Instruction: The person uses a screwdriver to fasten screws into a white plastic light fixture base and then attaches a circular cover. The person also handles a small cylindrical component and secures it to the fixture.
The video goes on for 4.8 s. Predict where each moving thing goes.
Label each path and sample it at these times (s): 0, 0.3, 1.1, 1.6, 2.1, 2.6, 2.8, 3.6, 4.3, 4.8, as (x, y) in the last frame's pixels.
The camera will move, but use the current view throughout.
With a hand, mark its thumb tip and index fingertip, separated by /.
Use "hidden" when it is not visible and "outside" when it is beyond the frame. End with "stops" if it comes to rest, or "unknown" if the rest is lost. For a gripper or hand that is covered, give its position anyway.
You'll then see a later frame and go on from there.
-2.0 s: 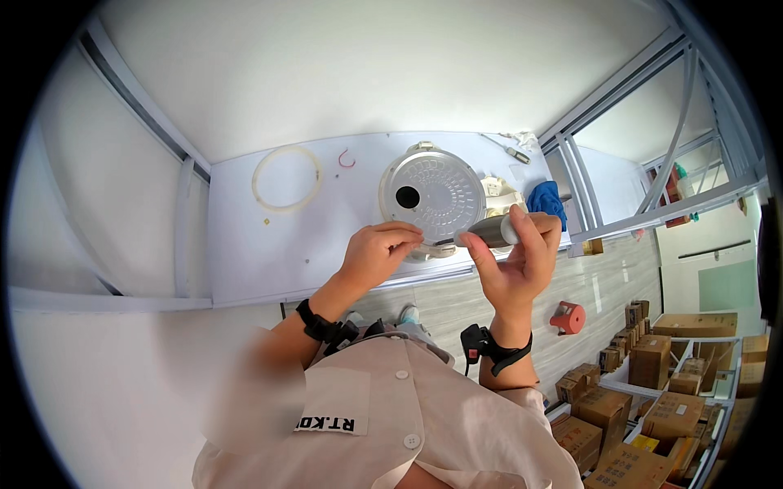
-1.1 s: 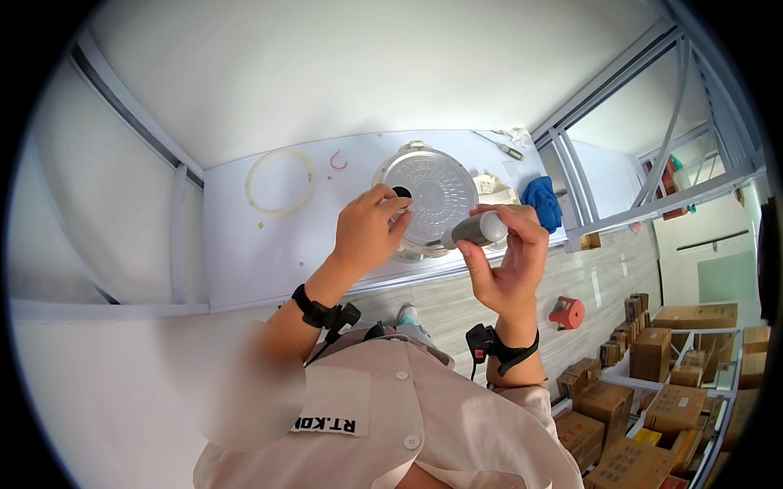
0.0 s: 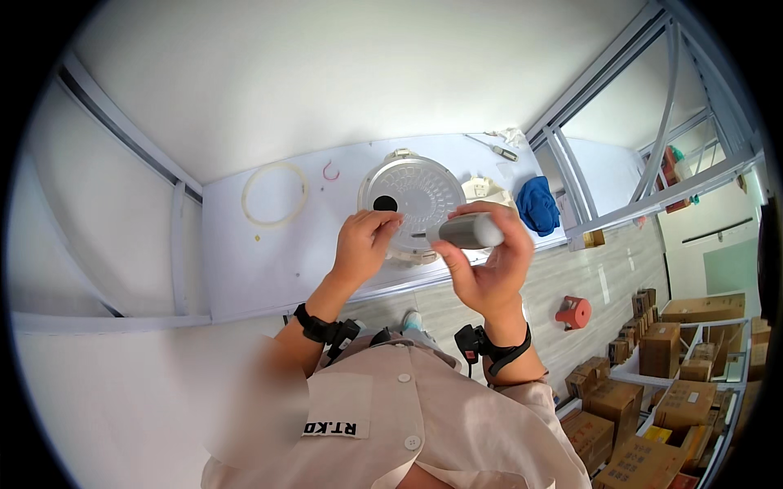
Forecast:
large grey-handled screwdriver: (460, 231) (514, 225) (524, 204) (520, 196) (511, 195) (478, 197) (485, 213) (482, 225) (495, 189) (501, 210)
left hand: (392, 224)/(396, 218) (391, 229)/(395, 222) (429, 230)/(430, 222) (432, 225)/(436, 217) (430, 240)/(436, 224) (415, 252)/(420, 239) (412, 254)/(418, 242) (404, 257)/(408, 249) (440, 239)/(441, 233) (417, 246)/(417, 236)
right hand: (436, 244)/(485, 202) (522, 226)/(575, 204) (540, 201)/(565, 180) (533, 187)/(550, 165) (520, 190)/(535, 149) (485, 186)/(477, 181) (490, 208)/(475, 197) (485, 217)/(463, 217) (495, 176)/(477, 175) (488, 215)/(487, 201)

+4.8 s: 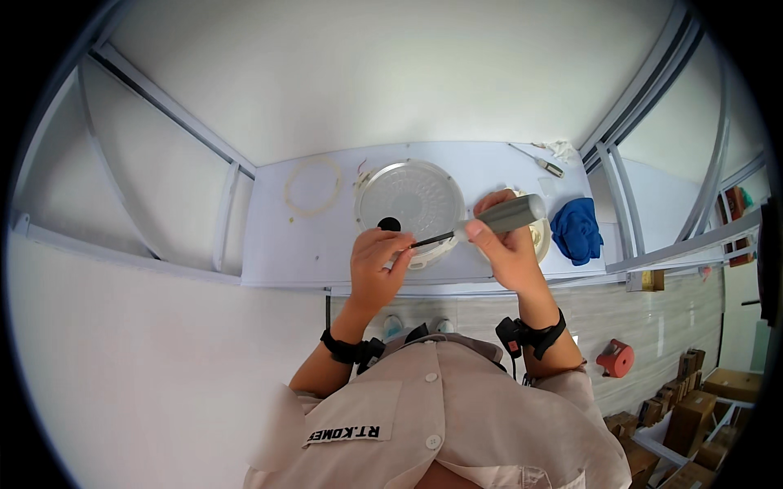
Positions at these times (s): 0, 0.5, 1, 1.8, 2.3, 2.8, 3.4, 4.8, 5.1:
large grey-handled screwdriver: (489, 222) (449, 213) (435, 213) (420, 213) (392, 211) (377, 219) (401, 223) (401, 221) (386, 224)
left hand: (410, 249)/(409, 239) (397, 255)/(393, 232) (399, 259)/(397, 233) (399, 258)/(393, 233) (399, 255)/(395, 240) stops
right hand: (469, 225)/(478, 211) (422, 227)/(443, 189) (405, 233)/(428, 189) (387, 236)/(431, 165) (389, 231)/(391, 182) (376, 241)/(368, 194) (397, 236)/(386, 204) (386, 236)/(394, 189) (373, 249)/(378, 196)

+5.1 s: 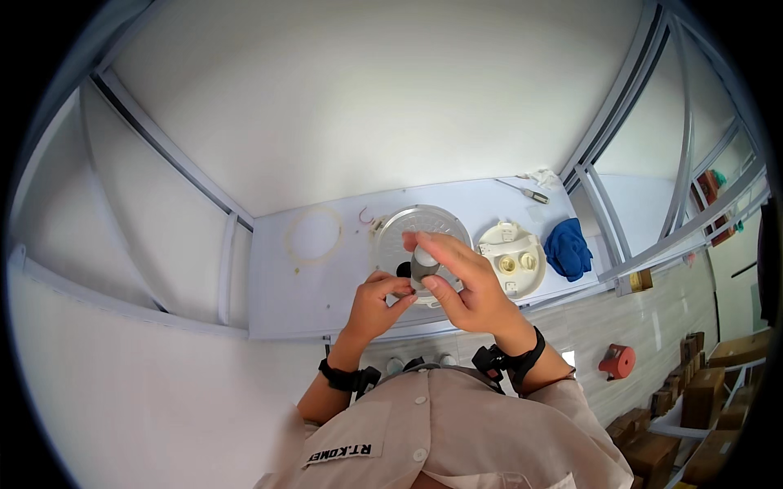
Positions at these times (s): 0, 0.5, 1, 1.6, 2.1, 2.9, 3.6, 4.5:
large grey-handled screwdriver: (423, 265) (422, 266) (424, 268) (429, 263) (431, 262) (418, 260) (409, 273) (413, 271)
right hand: (411, 290)/(416, 240) (415, 290)/(415, 241) (416, 293)/(414, 253) (420, 279)/(425, 240) (417, 275)/(430, 238) (402, 285)/(407, 233) (407, 286)/(393, 254) (392, 269)/(410, 246)

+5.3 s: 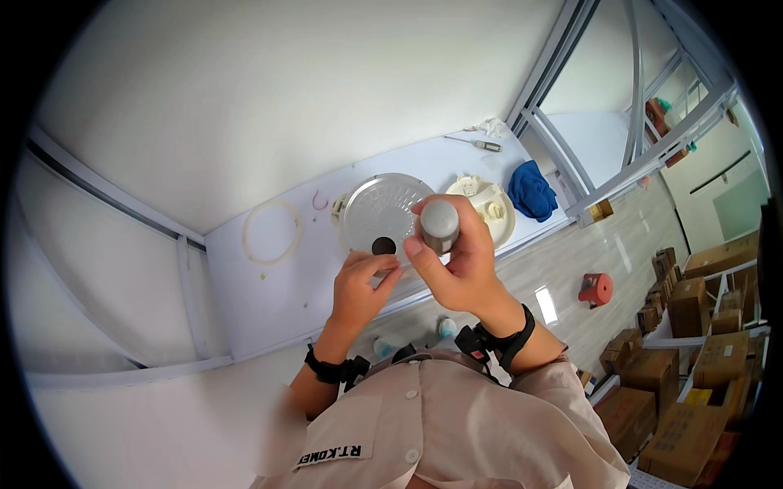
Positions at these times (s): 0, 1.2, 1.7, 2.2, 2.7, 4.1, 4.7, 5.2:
large grey-handled screwdriver: (439, 229) (569, 197) (558, 190) (549, 189) (547, 189) (516, 205) (505, 222) (501, 237)
cream plastic lid with handle: (483, 211) (483, 211) (483, 211) (483, 211) (483, 211) (474, 213) (470, 219) (465, 221)
left hand: (397, 270)/(395, 260) (477, 231)/(462, 213) (475, 224)/(460, 212) (473, 231)/(459, 216) (476, 230)/(457, 218) (488, 237)/(477, 226) (482, 261)/(471, 259) (459, 257)/(455, 252)
right hand: (408, 243)/(419, 208) (555, 205)/(555, 197) (546, 199)/(545, 191) (538, 199)/(538, 192) (536, 199)/(536, 191) (507, 212)/(507, 206) (501, 228)/(499, 219) (500, 241)/(495, 234)

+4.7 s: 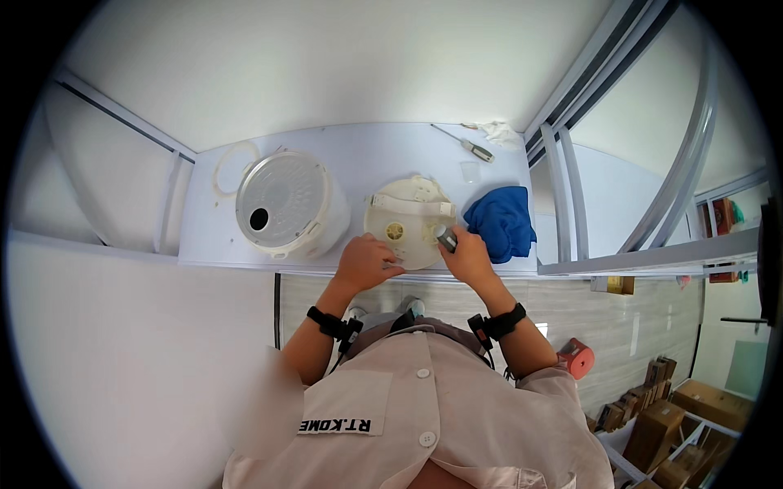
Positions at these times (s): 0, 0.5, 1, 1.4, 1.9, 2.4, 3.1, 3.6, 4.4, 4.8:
large grey-handled screwdriver: (450, 243) (437, 257) (428, 253) stops
left hand: (400, 272)/(391, 265) (380, 257)/(379, 250) (366, 252)/(371, 244) (375, 249)/(377, 240) (403, 235)/(397, 239) (404, 239)/(404, 237) (409, 248)/(410, 230) (411, 249)/(412, 231) (406, 247)/(406, 239) (405, 251)/(400, 256)
right hand: (442, 247)/(446, 237) (435, 260)/(431, 250) (428, 257)/(423, 247) (418, 257)/(415, 246) (421, 255)/(419, 244) (424, 255)/(420, 240) (424, 251)/(419, 237) (424, 249)/(420, 237) (430, 250)/(427, 244) (430, 251)/(426, 245)

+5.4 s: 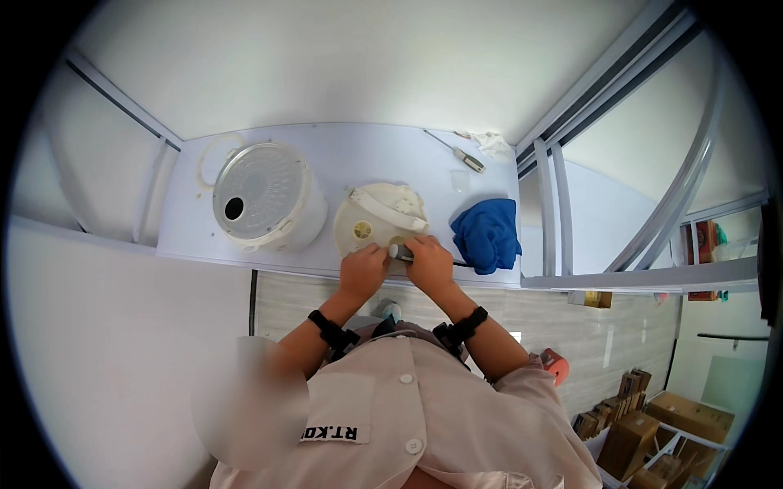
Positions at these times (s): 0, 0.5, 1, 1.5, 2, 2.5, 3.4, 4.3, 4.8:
small cream cylindrical component: (362, 229) (362, 229) (362, 229) (362, 229) (362, 229) (362, 229) (364, 230) (371, 230) (387, 236)
left hand: (385, 258)/(382, 258) (391, 254)/(396, 235) (392, 250)/(396, 239) (393, 253)/(390, 250) (396, 254)/(389, 253) (396, 254)/(388, 253) (375, 240)/(360, 216) (361, 216)/(380, 222) (373, 217)/(391, 225)
right hand: (412, 259)/(407, 248) (410, 256)/(405, 245) (411, 256)/(404, 242) (410, 252)/(401, 242) (408, 254)/(402, 243) (409, 254)/(403, 240) (410, 248)/(412, 236) (407, 254)/(411, 239) (400, 252)/(405, 230)

